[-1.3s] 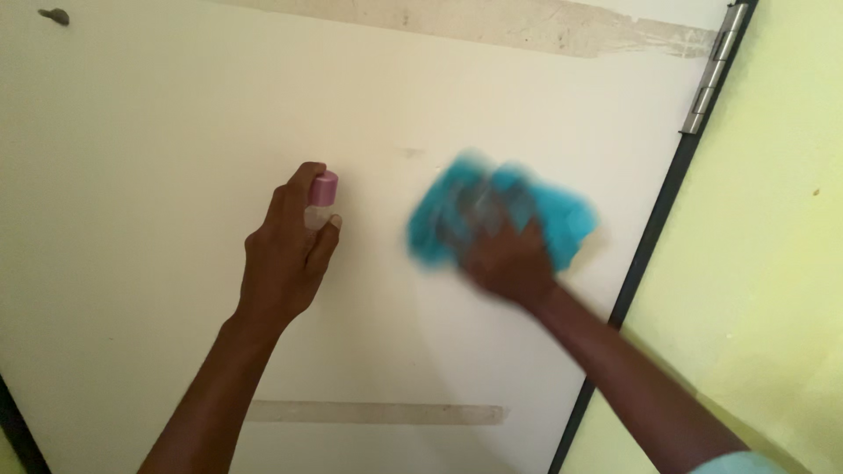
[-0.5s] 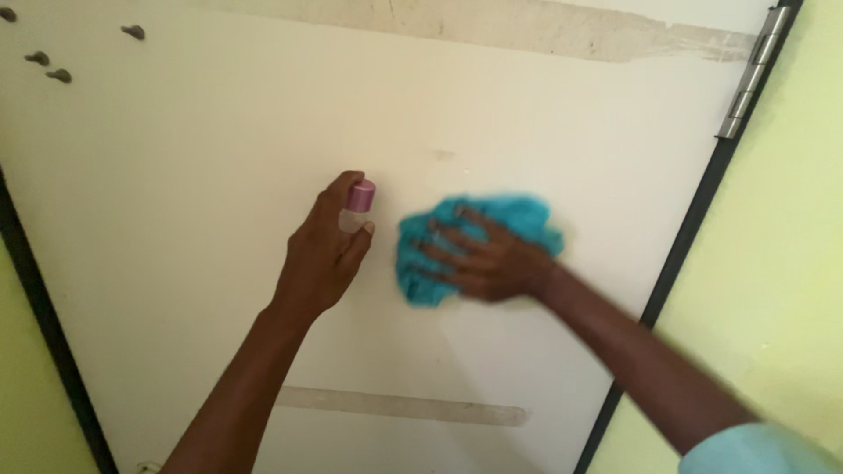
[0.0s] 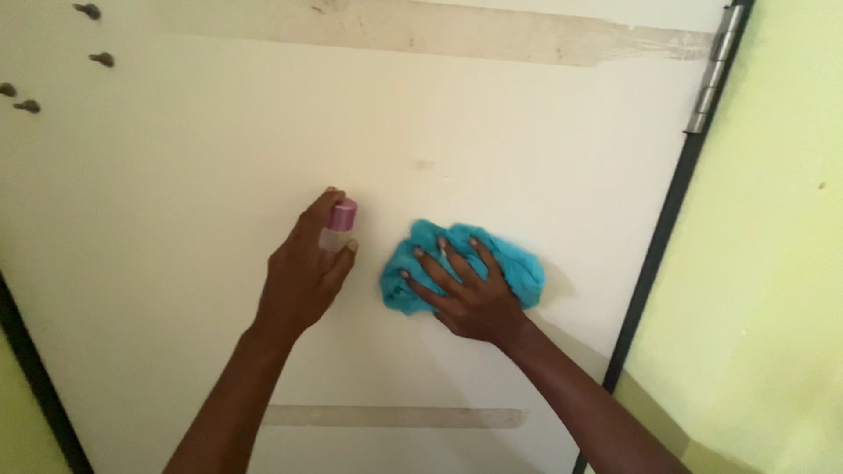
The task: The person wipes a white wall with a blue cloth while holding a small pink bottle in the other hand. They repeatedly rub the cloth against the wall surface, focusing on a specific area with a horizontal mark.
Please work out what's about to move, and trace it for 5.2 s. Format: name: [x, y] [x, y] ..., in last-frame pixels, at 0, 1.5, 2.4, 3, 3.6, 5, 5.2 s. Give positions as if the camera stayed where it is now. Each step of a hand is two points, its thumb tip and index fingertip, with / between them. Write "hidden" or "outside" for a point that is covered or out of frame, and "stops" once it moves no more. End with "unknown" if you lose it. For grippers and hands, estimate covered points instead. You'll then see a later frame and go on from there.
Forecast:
blue cloth: [461, 267] [639, 291] [625, 280] [625, 303] [587, 379] [617, 358] [590, 371]
small clear bottle with pink cap: [335, 245] [492, 309] [545, 319] [558, 320] [538, 368] [492, 415] [484, 342]
left hand: [354, 245]/[335, 192] [507, 299]/[490, 248] [568, 302]/[552, 258] [586, 301]/[568, 258] [563, 353]/[550, 311] [509, 397]/[487, 360] [499, 329]/[480, 294]
right hand: [442, 265]/[433, 234] [597, 294]/[625, 261] [602, 287]/[615, 253] [592, 299]/[617, 265] [550, 385]/[562, 345] [589, 363]/[606, 329] [569, 386]/[576, 345]

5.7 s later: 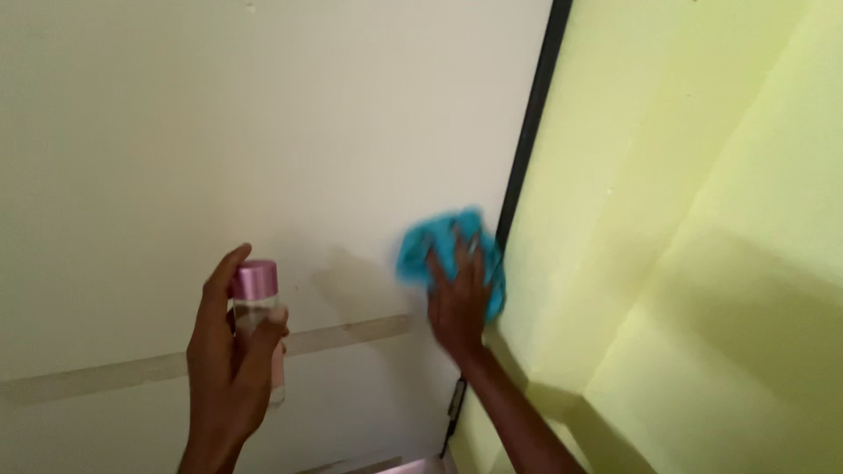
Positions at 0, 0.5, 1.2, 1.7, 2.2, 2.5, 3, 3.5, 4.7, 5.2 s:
blue cloth: [453, 259] [472, 103] [380, 69] [303, 138] [271, 256] [263, 162] [250, 215] [230, 269] [123, 228] [59, 171]
small clear bottle with pink cap: [259, 333] [228, 355] [182, 371] [159, 400] [90, 380] [62, 370] outside outside outside outside
left hand: [277, 307]/[246, 251] [245, 329]/[207, 272] [196, 347]/[153, 298] [177, 372]/[139, 328] [115, 350]/[61, 301] [80, 341]/[24, 297] [9, 361]/outside outside outside outside
right hand: [435, 281]/[425, 252] [429, 141]/[407, 109] [330, 121]/[301, 83] [279, 174]/[237, 161] [245, 286]/[205, 277] [230, 202]/[185, 185] [218, 251]/[177, 245] [206, 306]/[162, 302] [91, 282]/[21, 275] [1, 226]/outside

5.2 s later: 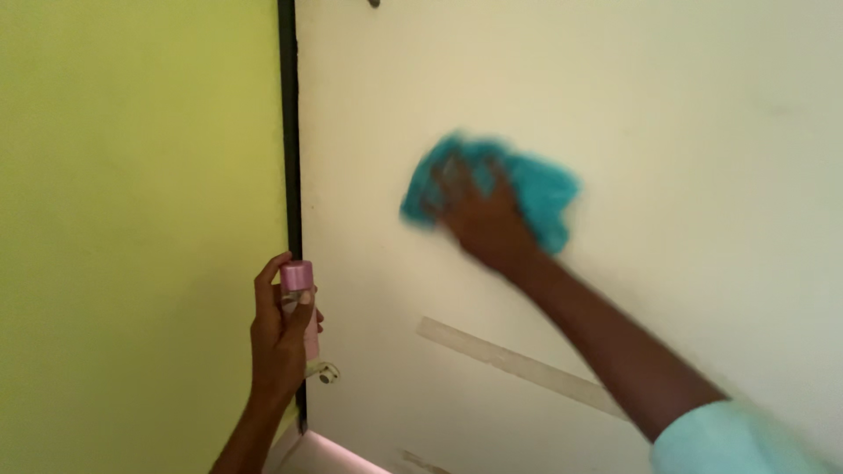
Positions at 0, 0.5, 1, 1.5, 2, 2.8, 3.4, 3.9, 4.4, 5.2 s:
blue cloth: [490, 190] [542, 143] [466, 221] [426, 264] [472, 98] [550, 157] [502, 259] [485, 277] [527, 269] [597, 310]
small clear bottle with pink cap: [300, 313] [290, 310] [306, 320] [302, 330] [298, 320] [353, 329] [496, 321] [495, 304] [542, 323] [631, 348]
left hand: [310, 294]/[289, 257] [276, 275]/[277, 250] [296, 288]/[301, 261] [289, 294]/[295, 269] [284, 284]/[291, 258] [341, 296]/[344, 266] [493, 286]/[485, 269] [498, 265]/[493, 258] [527, 280]/[534, 255] [625, 285]/[597, 264]
right hand: [448, 213]/[432, 195] [486, 162]/[467, 137] [434, 244]/[409, 230] [397, 286]/[378, 266] [419, 143]/[399, 115] [495, 179]/[475, 163] [504, 265]/[508, 251] [532, 279]/[520, 259] [534, 333]/[575, 256] [650, 345]/[666, 270]

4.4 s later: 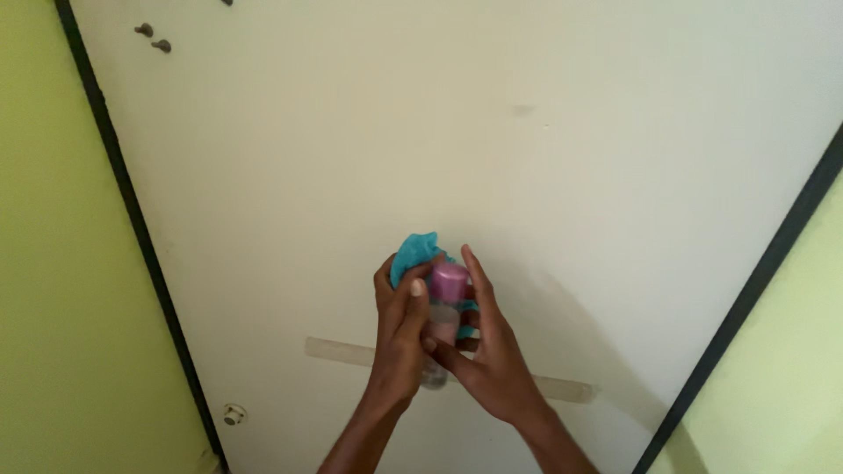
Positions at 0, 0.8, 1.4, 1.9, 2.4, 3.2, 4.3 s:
blue cloth: [421, 270] [495, 301] [505, 197] [575, 247] [637, 136] [708, 111] [687, 273]
small clear bottle with pink cap: [443, 324] [530, 332] [641, 385] [675, 414] [713, 423] [765, 438] [750, 424]
left hand: [421, 283]/[429, 254] [515, 273]/[491, 253] [525, 213]/[551, 178] [584, 285]/[639, 248] [680, 176]/[727, 137] [752, 167]/[818, 120] [714, 323]/[758, 314]
right hand: [436, 337]/[467, 250] [546, 328]/[553, 249] [636, 378]/[696, 335] [663, 404]/[743, 371] [723, 416]/[795, 379] [770, 427]/outside [752, 392]/[813, 366]

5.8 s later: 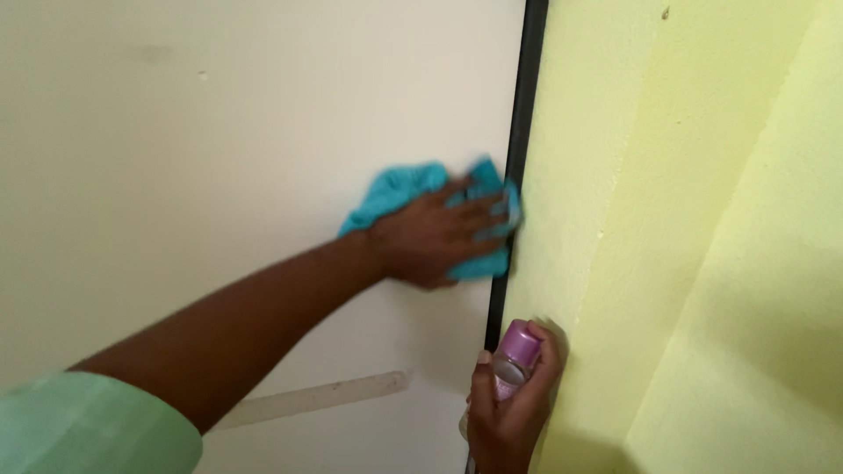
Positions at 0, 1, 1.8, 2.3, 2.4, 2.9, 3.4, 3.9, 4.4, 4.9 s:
blue cloth: [435, 216] [413, 44] [353, 45] [433, 298] [438, 221] [436, 297] [383, 183] [398, 333] [460, 182] [453, 164]
small clear bottle with pink cap: [502, 382] [495, 382] [510, 387] [497, 387] [499, 385] [482, 388] [484, 380] [480, 382] [495, 386] [493, 389]
left hand: [454, 275]/[503, 232] [473, 115]/[503, 41] [423, 97]/[454, 54] [454, 339]/[478, 321] [465, 271]/[497, 253] [471, 332]/[491, 316] [438, 232]/[455, 206] [429, 369]/[447, 353] [508, 199]/[515, 188] [499, 188]/[508, 168]
right hand: [485, 355]/[533, 323] [476, 357]/[519, 322] [491, 367]/[544, 344] [481, 368]/[530, 342] [481, 370]/[530, 344] [465, 371]/[509, 342] [466, 360]/[513, 329] [461, 364]/[507, 330] [479, 365]/[519, 331] [477, 369]/[520, 334]

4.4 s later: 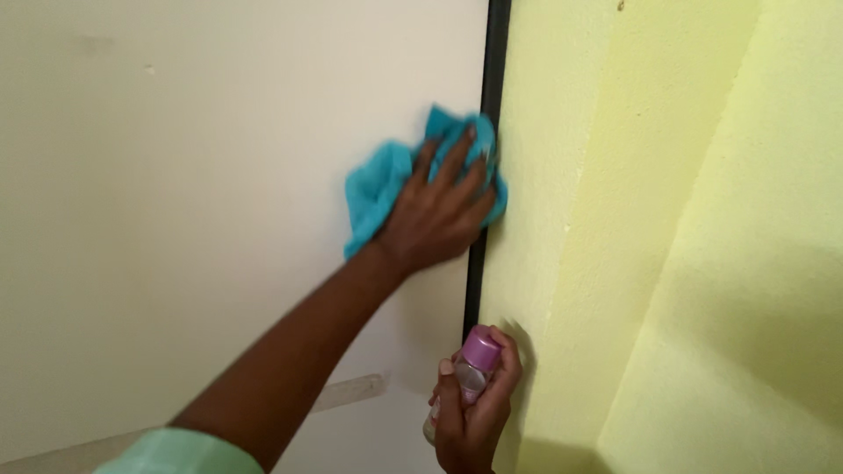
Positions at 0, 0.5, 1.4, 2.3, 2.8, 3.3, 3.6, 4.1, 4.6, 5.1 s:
blue cloth: [424, 180] [417, 162] [393, 311] [367, 294] [297, 309] [302, 373] [297, 371] [297, 361] [120, 397] [193, 382]
small clear bottle with pink cap: [464, 386] [462, 389] [454, 389] [460, 437] [440, 438] [439, 431] [441, 429] [429, 409] [437, 397] [419, 397]
left hand: [473, 197]/[479, 185] [464, 186]/[473, 166] [434, 342]/[447, 320] [408, 308]/[421, 291] [350, 321]/[360, 293] [340, 394]/[362, 376] [342, 393]/[360, 378] [333, 399]/[351, 380] [190, 416]/[209, 388] [238, 399]/[265, 384]
right hand: [448, 366]/[487, 329] [446, 370]/[488, 332] [438, 367]/[485, 333] [442, 421]/[479, 389] [428, 412]/[463, 372] [425, 414]/[459, 370] [426, 413]/[460, 371] [414, 394]/[447, 356] [426, 376]/[466, 345] [407, 377]/[443, 342]

